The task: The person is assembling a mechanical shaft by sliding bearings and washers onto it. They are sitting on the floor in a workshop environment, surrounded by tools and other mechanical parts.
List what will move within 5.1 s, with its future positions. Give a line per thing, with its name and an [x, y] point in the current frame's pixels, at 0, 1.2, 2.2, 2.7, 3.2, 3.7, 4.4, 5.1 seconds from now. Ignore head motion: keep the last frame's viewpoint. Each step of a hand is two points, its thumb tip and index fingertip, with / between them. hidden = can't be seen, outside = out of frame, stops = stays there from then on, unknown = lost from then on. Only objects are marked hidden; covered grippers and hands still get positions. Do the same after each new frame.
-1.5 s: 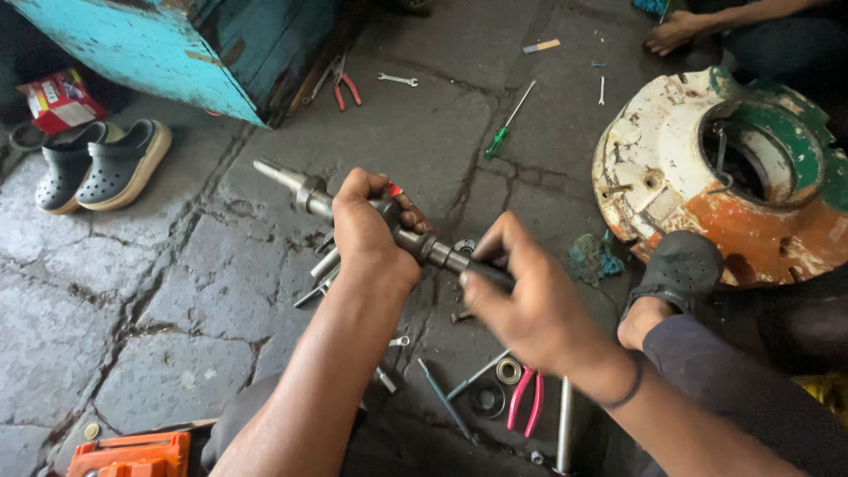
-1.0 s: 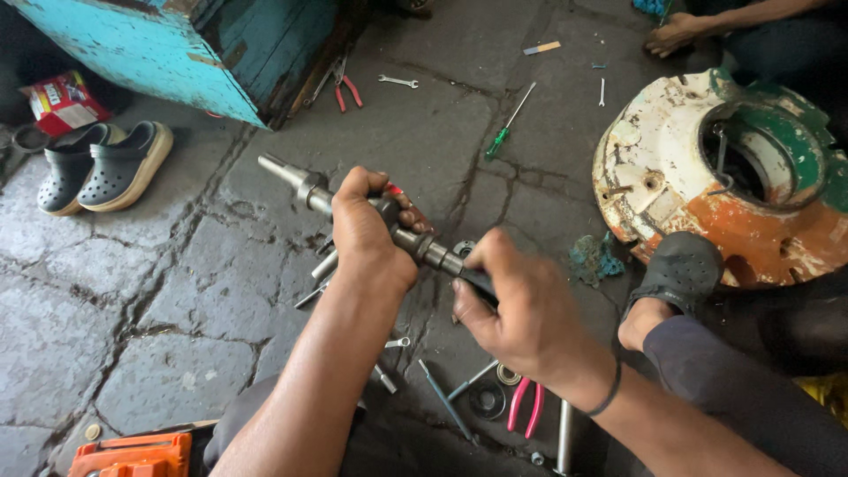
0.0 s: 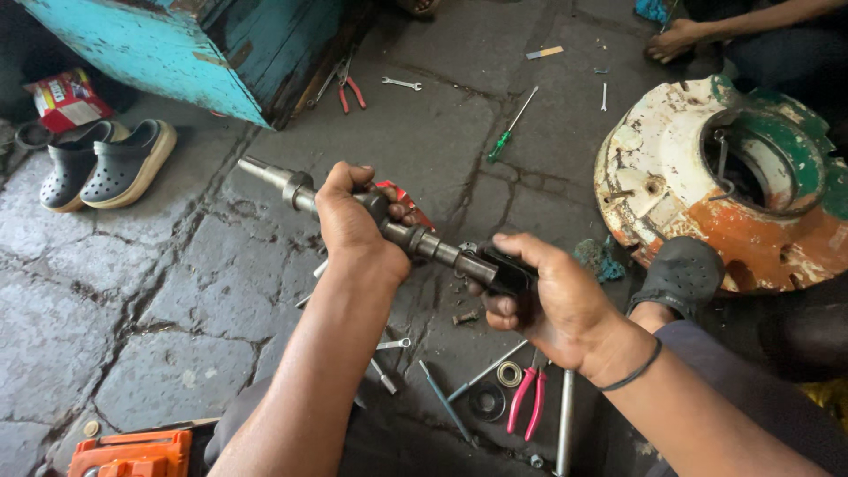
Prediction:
black piece of sandpaper: [509, 276] [484, 283] [482, 277] [480, 276] [494, 294] [512, 279] [498, 283] [546, 273]
left hand: [365, 168]/[371, 191] [381, 175]/[386, 189] [375, 177]/[377, 195] [376, 174]/[379, 191] [367, 171]/[374, 191] [362, 172]/[369, 194] [371, 182]/[376, 196] [359, 187]/[365, 197]
right hand: [504, 238]/[487, 264] [468, 289]/[484, 270] [459, 280]/[480, 254] [462, 278]/[484, 271] [480, 247]/[468, 268] [508, 246]/[495, 251] [478, 294]/[476, 293] [518, 277]/[508, 275]

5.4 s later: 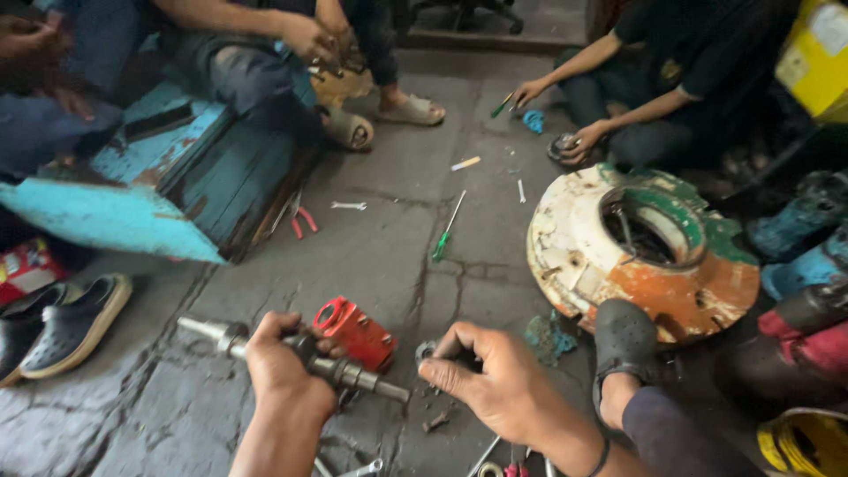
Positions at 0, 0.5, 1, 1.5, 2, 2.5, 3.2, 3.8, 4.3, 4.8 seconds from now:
steel crankshaft: [294, 356] [302, 352] [308, 344] [315, 346] [304, 351] [304, 347] [298, 344] [304, 339] hidden hidden
black piece of sandpaper: [460, 359] [488, 358] [472, 355] [454, 362] [600, 234] [435, 320] [413, 331] [408, 354] [735, 219] hidden
left hand: [290, 314]/[296, 323] [301, 312]/[308, 321] [312, 304]/[321, 314] [315, 308]/[322, 314] [306, 310]/[317, 316] [304, 307]/[312, 316] [302, 302]/[310, 309] [301, 300]/[313, 309] [388, 281]/[409, 283] [653, 376]/[670, 397]
right hand: [427, 371]/[445, 367] [458, 365]/[465, 366] [448, 367]/[440, 357] [434, 374]/[425, 366] [610, 209]/[609, 205] [417, 330]/[412, 293] [391, 341]/[392, 321] [386, 365]/[389, 343] [701, 216]/[710, 200] unknown

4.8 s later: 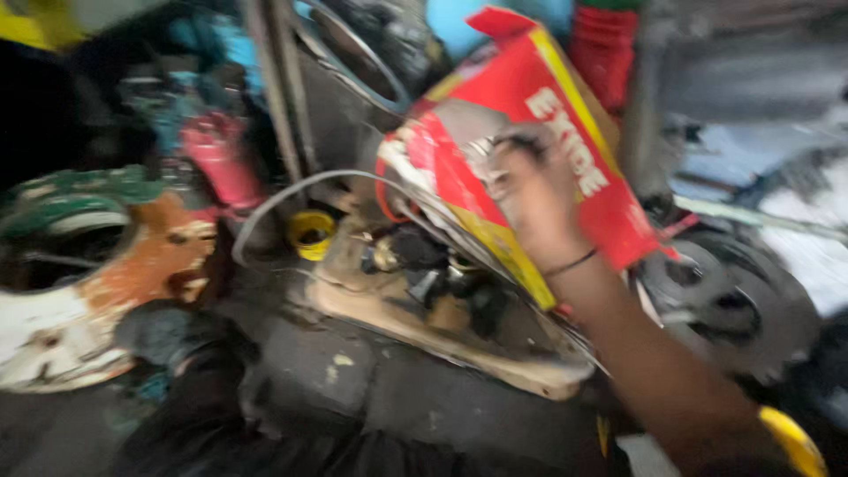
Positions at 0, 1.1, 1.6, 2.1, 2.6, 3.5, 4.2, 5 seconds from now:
black piece of sandpaper: [517, 146] hidden outside outside outside outside outside outside
left hand: [170, 387]/[199, 380] [218, 423]/[244, 424] outside outside outside outside outside outside
right hand: [504, 153]/[508, 142] [751, 277]/[739, 267] outside outside outside outside outside outside

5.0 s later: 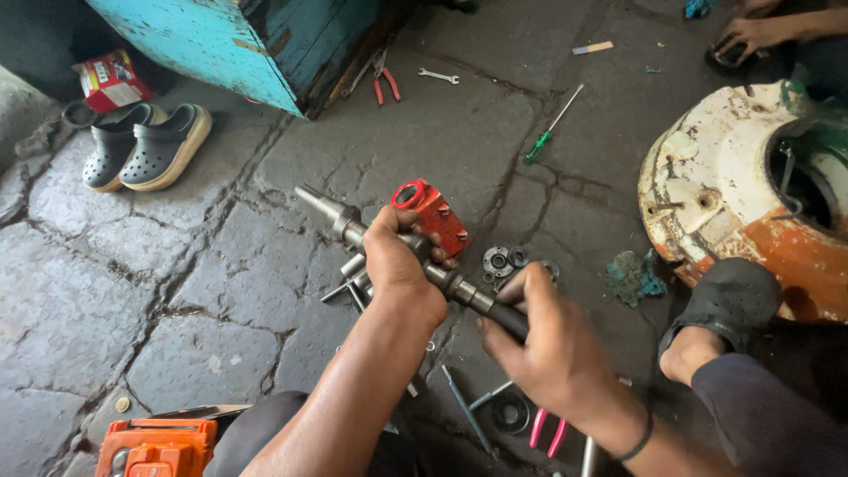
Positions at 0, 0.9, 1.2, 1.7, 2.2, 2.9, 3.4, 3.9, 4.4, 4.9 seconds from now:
steel crankshaft: [404, 257] [406, 259] [399, 253] [401, 255] [407, 257] [410, 251] [401, 246] [399, 249] [395, 249] [391, 240]
black piece of sandpaper: [509, 319] [535, 322] [513, 309] [516, 313] [510, 336] [513, 334] [514, 310] [528, 326] [537, 346] [518, 335]
left hand: [408, 211]/[410, 228] [407, 211]/[406, 229] [409, 215]/[408, 229] [409, 214]/[411, 227] [415, 213]/[417, 230] [412, 206]/[415, 227] [406, 199]/[407, 218] [396, 203]/[402, 220] [388, 203]/[400, 220] [399, 205]/[411, 221]
right hand: [492, 322]/[512, 302] [527, 290]/[515, 299] [504, 305]/[509, 296] [500, 308]/[510, 300] [492, 316]/[511, 319] [495, 317]/[510, 313] [496, 294]/[509, 287] [511, 284]/[507, 304] [539, 300]/[500, 338] [475, 346]/[486, 350]

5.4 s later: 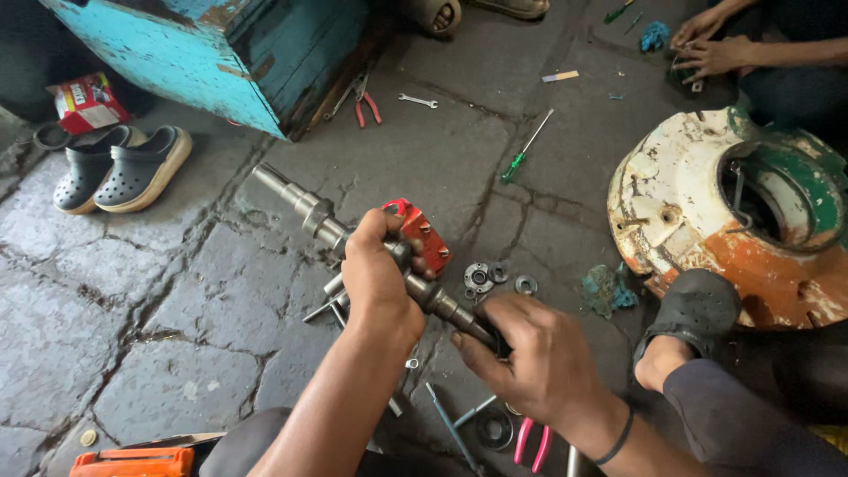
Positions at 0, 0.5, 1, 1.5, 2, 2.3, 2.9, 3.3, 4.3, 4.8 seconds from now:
steel crankshaft: [382, 260] [372, 260] [373, 265] [372, 270] [383, 275] [390, 275] [402, 268] [393, 261] [391, 257] [416, 251]
black piece of sandpaper: [494, 334] [486, 369] [512, 341] [526, 328] [529, 315] [539, 299] [518, 280] [489, 308] [487, 318] [500, 338]
left hand: [390, 217]/[398, 229] [391, 223]/[396, 235] [374, 218]/[377, 232] [373, 221]/[377, 237] [386, 225]/[386, 241] [395, 223]/[395, 243] [407, 217]/[407, 238] [407, 214]/[408, 236] [412, 221]/[412, 242] [419, 210]/[437, 237]
right hand: [460, 339]/[490, 332] [474, 331]/[462, 369] [483, 350]/[496, 330] [499, 331]/[515, 321] [497, 318]/[497, 309] [514, 301]/[505, 287] [524, 277]/[506, 249] [476, 305]/[477, 272] [468, 322]/[482, 292] [493, 322]/[490, 307]

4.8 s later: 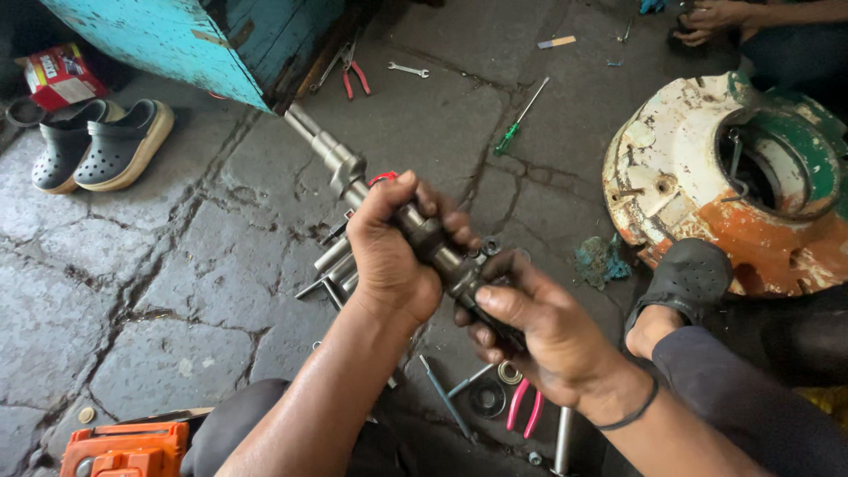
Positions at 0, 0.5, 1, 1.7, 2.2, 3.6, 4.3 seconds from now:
steel crankshaft: [403, 223] [420, 225] [418, 215] [414, 214] [411, 217] [414, 221] [411, 226]
black piece of sandpaper: [493, 310] [507, 300] stops
left hand: [405, 179]/[425, 207] [436, 188]/[432, 199] [433, 181]/[433, 198] [428, 189]/[431, 197] [428, 198]/[426, 201] [428, 205]/[432, 210] [423, 206]/[421, 207]
right hand: [485, 294]/[482, 279] [490, 270]/[493, 271] [484, 283]/[493, 266] [497, 289]/[507, 278] [487, 287]/[511, 271] [492, 293]/[510, 269] [489, 288]/[501, 269]

